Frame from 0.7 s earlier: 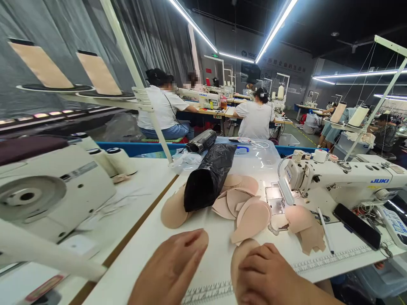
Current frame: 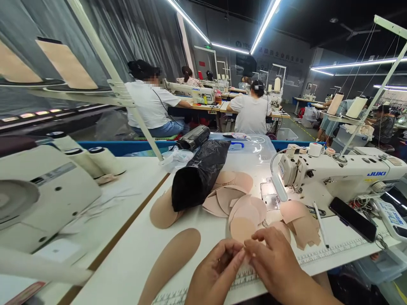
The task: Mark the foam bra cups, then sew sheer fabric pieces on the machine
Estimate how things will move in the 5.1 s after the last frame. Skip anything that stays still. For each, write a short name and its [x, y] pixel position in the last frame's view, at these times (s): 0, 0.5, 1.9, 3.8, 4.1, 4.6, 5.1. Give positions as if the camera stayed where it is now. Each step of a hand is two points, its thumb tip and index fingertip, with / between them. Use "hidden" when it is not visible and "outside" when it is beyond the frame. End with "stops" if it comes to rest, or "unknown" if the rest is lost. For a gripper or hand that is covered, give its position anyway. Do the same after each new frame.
notched beige foam cup pieces: [245, 233] [284, 235] [285, 245] [273, 256] [273, 256] [279, 238] [275, 242]
rounded beige foam cup pieces: hidden hidden hidden hidden [222, 203] [228, 205] [225, 217]
left hand: [243, 248]/[242, 253] [246, 254]/[250, 228] unknown
right hand: [252, 257]/[242, 245] [304, 252]/[290, 240] [309, 255]/[303, 254] [252, 216]/[246, 222] [252, 231]/[252, 232] [285, 246]/[285, 252] [275, 253]/[267, 251]

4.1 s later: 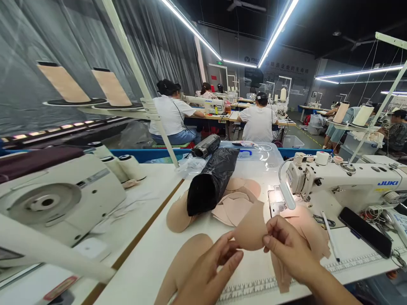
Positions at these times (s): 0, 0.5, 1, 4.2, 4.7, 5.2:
notched beige foam cup pieces: [281, 267] [288, 247] [285, 251] [288, 244] stops
rounded beige foam cup pieces: [234, 209] [239, 212] [237, 223] [256, 232] stops
left hand: [240, 249]/[243, 235] [231, 230]/[242, 218] [230, 210]/[233, 217] unknown
right hand: [262, 237]/[263, 239] [295, 256]/[294, 262] [285, 261]/[277, 260] outside [300, 300]/[299, 281] outside/[305, 302]

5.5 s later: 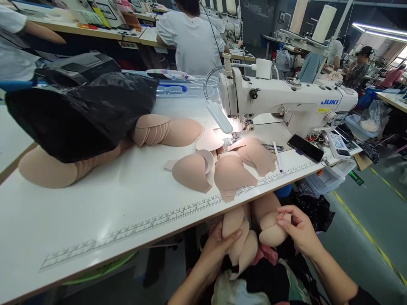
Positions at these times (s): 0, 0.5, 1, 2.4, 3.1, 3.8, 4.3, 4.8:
stack of beige foam bra cups: [238, 237] [242, 237] [239, 227] [243, 242] [246, 244] [242, 234] [236, 237] [249, 254]
beige foam bra cup: [273, 229] [267, 233] [268, 235] [265, 243] [267, 244] [260, 246] [255, 247] hidden
left hand: [244, 229]/[237, 216] [241, 226]/[237, 224] [246, 215]/[244, 206] [242, 222]/[242, 223] [245, 222]/[241, 219] [244, 219]/[241, 217] [232, 226]/[230, 218] [237, 249]/[248, 224]
right hand: [278, 222]/[276, 213] [268, 224]/[267, 217] [279, 220]/[276, 211] [241, 222]/[241, 215] [241, 228]/[234, 214] [243, 236]/[239, 234] [265, 235]/[250, 228] [281, 173]/[277, 160]

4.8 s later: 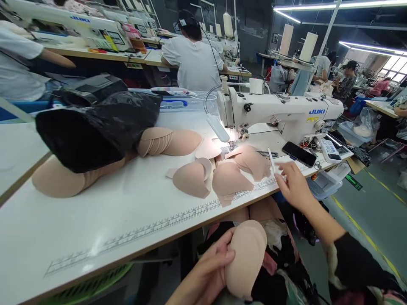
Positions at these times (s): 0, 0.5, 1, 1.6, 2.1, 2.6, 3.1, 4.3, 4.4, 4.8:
white marking pen: [273, 165] [275, 215] [279, 231] [274, 237] [275, 241] [271, 243] [277, 232] [261, 232] [248, 249] [275, 216]
stack of beige foam bra cups: [245, 257] [238, 267] [234, 276] [233, 264] [233, 264] [235, 263] [231, 262] [234, 240] [223, 243] [220, 248]
left hand: [234, 251]/[245, 228] [220, 249]/[236, 240] [219, 263]/[227, 240] [216, 251]/[231, 244] [217, 251]/[223, 236] [219, 250]/[227, 235] [215, 250]/[222, 230] [199, 250]/[226, 234] [201, 247]/[221, 231] [208, 255]/[206, 224]
right hand: [275, 177]/[271, 165] [279, 215]/[273, 212] [281, 225]/[280, 225] [276, 231]/[271, 236] [279, 234]/[273, 243] [273, 240]/[268, 246] [282, 233]/[274, 236] [246, 254]/[251, 231] [240, 267]/[244, 242] [277, 213]/[271, 215]

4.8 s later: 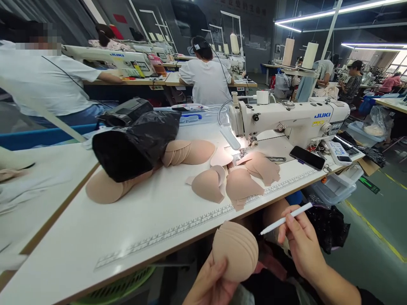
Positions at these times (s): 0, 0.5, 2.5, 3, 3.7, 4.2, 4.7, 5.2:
white marking pen: [286, 219] [285, 221] [299, 191] [290, 186] [278, 180] stops
stack of beige foam bra cups: [235, 251] [235, 253] [200, 148] [205, 146] stops
notched beige foam cup pieces: [242, 186] [242, 186] [242, 186] [242, 186] [237, 188] [227, 188] [226, 178] [161, 176]
pile of beige foam pieces: [263, 169] [263, 169] [263, 169] [263, 169] [250, 177] hidden hidden hidden
left hand: [226, 255]/[222, 226] [228, 251]/[221, 227] [210, 145]/[205, 136] [205, 145]/[203, 150] [205, 186]/[202, 172] [217, 180]/[239, 186] [161, 184]/[169, 177] [118, 147]/[119, 147]
right hand: [289, 215]/[283, 218] [288, 214]/[283, 222] [289, 188]/[284, 184] [274, 170]/[266, 157] [252, 184]/[241, 164] [226, 200]/[217, 175] [237, 178]/[222, 170] [174, 183]/[148, 170]

